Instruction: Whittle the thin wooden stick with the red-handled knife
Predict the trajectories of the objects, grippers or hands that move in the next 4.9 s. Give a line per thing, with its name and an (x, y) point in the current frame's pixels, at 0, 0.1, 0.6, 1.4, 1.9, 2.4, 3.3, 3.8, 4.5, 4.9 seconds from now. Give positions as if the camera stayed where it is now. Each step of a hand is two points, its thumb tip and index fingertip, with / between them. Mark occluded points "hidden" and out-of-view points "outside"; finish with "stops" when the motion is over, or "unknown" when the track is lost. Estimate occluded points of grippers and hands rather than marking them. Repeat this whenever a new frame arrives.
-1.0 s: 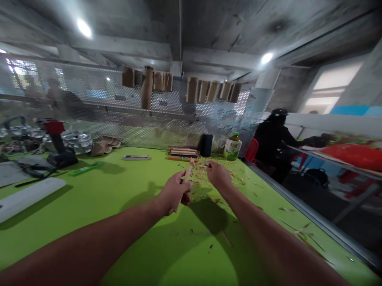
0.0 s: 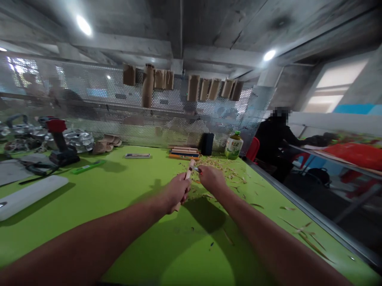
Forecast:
thin wooden stick: (187, 178) (187, 179) (188, 179) (186, 173) (187, 175) (183, 176) (202, 181) (186, 178) (189, 175) (183, 174)
red-handled knife: (199, 170) (199, 170) (209, 166) (198, 171) (196, 171) (207, 165) (215, 165) (196, 172) (215, 166) (204, 168)
left hand: (190, 181)/(193, 181) (191, 182)/(194, 180) (193, 182)/(196, 182) (191, 177)/(192, 175) (192, 179)/(193, 177) (186, 172)/(192, 175) (201, 187)/(203, 175) (193, 179)/(193, 177) (193, 175)/(197, 173) (187, 168)/(191, 169)
right hand: (202, 172)/(200, 173) (200, 173)/(198, 174) (209, 168)/(207, 167) (199, 172)/(198, 174) (197, 171)/(197, 174) (208, 167)/(205, 165) (215, 167)/(213, 168) (196, 172)/(195, 175) (209, 162)/(206, 163) (196, 167)/(195, 169)

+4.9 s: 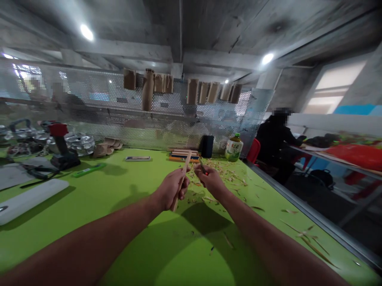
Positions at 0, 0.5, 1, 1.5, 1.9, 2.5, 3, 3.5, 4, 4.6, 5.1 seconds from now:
thin wooden stick: (183, 176) (189, 178) (186, 177) (187, 179) (186, 175) (190, 181) (186, 179) (208, 196) (185, 179) (195, 183) (188, 179)
red-handled knife: (204, 170) (200, 170) (196, 173) (211, 167) (196, 174) (215, 164) (196, 174) (219, 167) (195, 174) (217, 164) (197, 172)
left hand: (186, 171)/(191, 172) (193, 185)/(196, 170) (192, 180)/(192, 175) (192, 182)/(193, 171) (192, 179)/(194, 172) (196, 186)/(196, 176) (192, 182)/(194, 174) (206, 197)/(204, 183) (192, 183)/(193, 172) (200, 190)/(198, 176) (193, 184)/(194, 173)
right hand: (196, 169)/(195, 171) (199, 173)/(197, 169) (197, 175)/(195, 176) (210, 170)/(207, 168) (198, 175)/(197, 177) (213, 167)/(211, 167) (197, 175)/(196, 178) (216, 168)/(214, 170) (197, 175)/(196, 177) (215, 166)/(213, 168) (198, 173)/(198, 176)

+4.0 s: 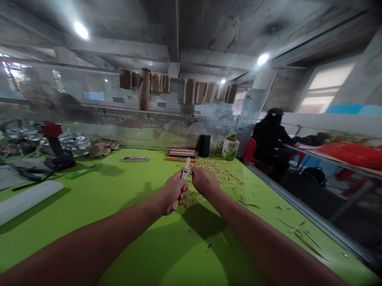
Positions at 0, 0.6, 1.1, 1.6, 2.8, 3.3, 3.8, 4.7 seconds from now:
thin wooden stick: (183, 179) (192, 182) (185, 179) (205, 193) (199, 183) (185, 177) (194, 181) (177, 187)
red-handled knife: (192, 173) (214, 164) (194, 172) hidden (220, 163) (197, 170) (219, 164) (207, 173)
left hand: (190, 183)/(190, 171) (197, 190)/(195, 176) (190, 184)/(191, 173) (205, 194)/(204, 180) (202, 191)/(204, 183) (190, 179)/(194, 176) (199, 185)/(202, 179) (190, 179)/(185, 186)
right hand: (194, 175)/(193, 177) (212, 166)/(210, 167) (196, 173)/(195, 175) (217, 167)/(215, 169) (217, 166)/(216, 167) (197, 171)/(196, 173) (214, 164)/(212, 165) (197, 169)/(196, 170)

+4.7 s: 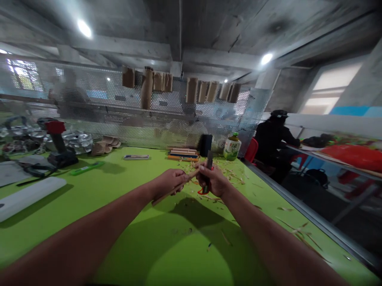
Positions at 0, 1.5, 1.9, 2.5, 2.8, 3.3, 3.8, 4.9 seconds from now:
thin wooden stick: (178, 185) hidden (188, 189) (179, 161) (180, 166) (182, 170) (185, 173) (209, 199)
red-handled knife: (208, 172) (216, 170) (217, 164) (194, 185) (198, 171) (190, 175) (193, 174) (204, 172)
right hand: (198, 167)/(197, 168) (215, 157)/(207, 162) (210, 160)/(204, 168) (182, 178)/(183, 185) (191, 172)/(192, 176) (191, 176)/(190, 180) (195, 174)/(194, 177) (221, 165)/(220, 167)

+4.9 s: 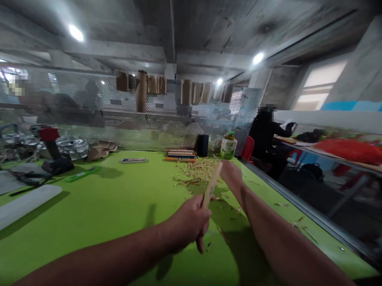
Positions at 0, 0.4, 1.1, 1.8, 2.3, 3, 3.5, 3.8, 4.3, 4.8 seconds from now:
thin wooden stick: (207, 199) (191, 189) (183, 175) (201, 187) (189, 186) (183, 180) (201, 192) (184, 177) (186, 180) (187, 180)
red-handled knife: (201, 171) (206, 170) (196, 170) (216, 163) (201, 164) (193, 171) (197, 169) (199, 167) (197, 167) (213, 168)
left hand: (207, 207)/(209, 196) (196, 190)/(199, 189) (186, 179)/(190, 174) (200, 193)/(204, 187) (194, 188)/(197, 183) (188, 184)/(191, 179) (200, 191)/(202, 187) (188, 182)/(191, 175) (190, 183)/(193, 179) (189, 182)/(195, 179)
right hand: (218, 164)/(217, 166) (200, 159)/(196, 168) (195, 172)/(195, 173) (214, 164)/(213, 166) (201, 168)/(199, 170) (194, 172)/(194, 175) (210, 167)/(208, 167) (198, 168)/(197, 169) (197, 168)/(196, 170) (206, 159)/(202, 162)

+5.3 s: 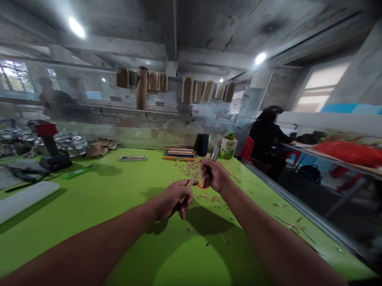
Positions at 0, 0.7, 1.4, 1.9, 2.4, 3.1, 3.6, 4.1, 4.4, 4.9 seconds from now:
thin wooden stick: (189, 185) (182, 171) (182, 172) (182, 172) (182, 172) (188, 181) (185, 178) (182, 172) (183, 172) (188, 179)
red-handled knife: (210, 166) (189, 175) (190, 173) (191, 174) (190, 173) (199, 165) (207, 165) (189, 175) (190, 174) (198, 166)
left hand: (193, 193)/(198, 188) (187, 179)/(186, 179) (188, 181)/(189, 178) (188, 180)/(190, 176) (189, 181)/(190, 178) (196, 189)/(196, 182) (189, 185)/(190, 180) (188, 182)/(187, 182) (189, 182)/(188, 181) (194, 187)/(195, 180)
right hand: (203, 160)/(203, 163) (190, 177)/(189, 180) (193, 173)/(192, 176) (192, 174)/(191, 177) (193, 174)/(192, 177) (203, 165)/(201, 167) (206, 166)/(204, 165) (192, 176)/(191, 179) (192, 174)/(191, 177) (199, 167)/(198, 169)

